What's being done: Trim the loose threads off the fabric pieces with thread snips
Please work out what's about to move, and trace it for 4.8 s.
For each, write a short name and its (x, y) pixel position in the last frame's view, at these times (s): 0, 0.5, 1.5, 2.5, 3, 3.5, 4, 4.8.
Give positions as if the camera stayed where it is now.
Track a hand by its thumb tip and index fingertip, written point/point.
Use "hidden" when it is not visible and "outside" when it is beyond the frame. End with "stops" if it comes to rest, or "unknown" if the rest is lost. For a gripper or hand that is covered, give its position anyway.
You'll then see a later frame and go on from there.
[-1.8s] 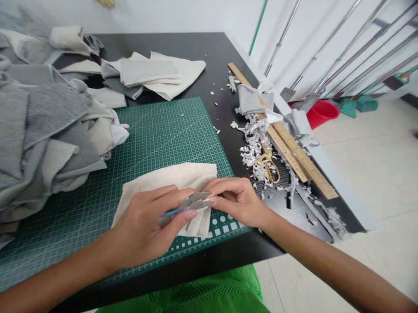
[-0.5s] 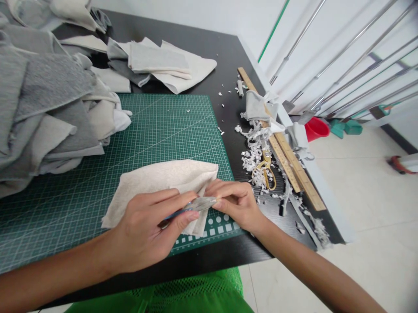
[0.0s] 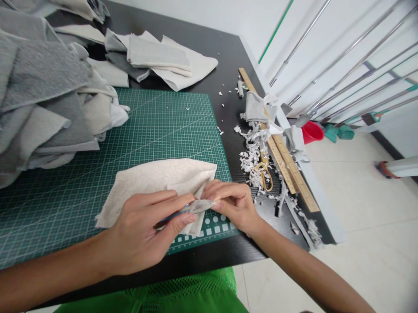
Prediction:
blue-handled thread snips: (185, 211) (185, 213) (176, 208) (184, 213) (184, 215) stops
left hand: (190, 212)/(200, 202) (190, 213)/(200, 204) (185, 210)/(192, 198) (193, 216)/(202, 208) (194, 217)/(202, 211) (192, 218)/(195, 219) (189, 222)/(195, 209) (190, 221)/(198, 216)
right hand: (210, 207)/(209, 203) (210, 207)/(208, 204) (211, 208)/(207, 205) (212, 212)/(210, 207) (210, 216)/(208, 213) stops

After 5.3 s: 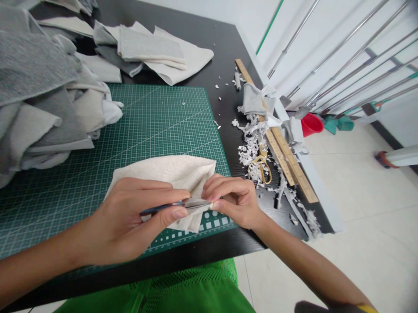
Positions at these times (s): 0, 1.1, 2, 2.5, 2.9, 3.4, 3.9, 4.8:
left hand: (183, 209)/(192, 205) (190, 216)/(195, 210) (188, 216)/(196, 210) (184, 213)/(190, 212) (188, 218)/(195, 208) (187, 217)/(194, 218) (189, 218)/(190, 220) (183, 215)/(185, 205)

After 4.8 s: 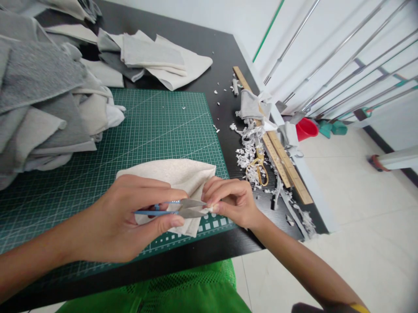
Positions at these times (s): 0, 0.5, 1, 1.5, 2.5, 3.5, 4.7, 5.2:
blue-handled thread snips: (173, 209) (183, 213) (185, 213) (185, 213) (182, 212) (183, 213) (181, 212) (123, 222)
cream fabric piece: (167, 181) (160, 185) (160, 185) (159, 186) (158, 187) (159, 187) (160, 186) (163, 204)
left hand: (183, 214)/(185, 205) (189, 218)/(194, 204) (191, 216)/(197, 203) (191, 216)/(196, 206) (188, 212)/(192, 212) (190, 217)/(195, 207) (186, 213)/(192, 206) unknown
right hand: (208, 211)/(207, 211) (209, 208)/(211, 203) (209, 209)/(209, 203) (209, 209)/(209, 204) (208, 209)/(209, 206) (207, 211)/(207, 209) (206, 210)/(206, 210) (214, 220)/(207, 230)

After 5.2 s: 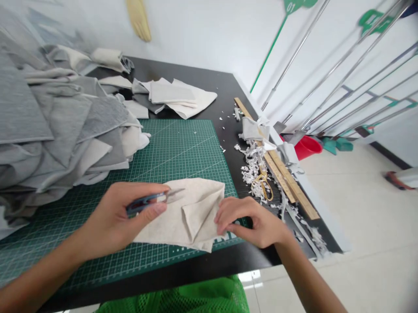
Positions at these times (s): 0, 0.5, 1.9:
blue-handled thread snips: (152, 227) (107, 235) (152, 203)
cream fabric piece: (183, 213) (181, 215) (183, 205)
right hand: (226, 228)/(221, 237) (209, 262)/(194, 235) (205, 235)/(203, 229)

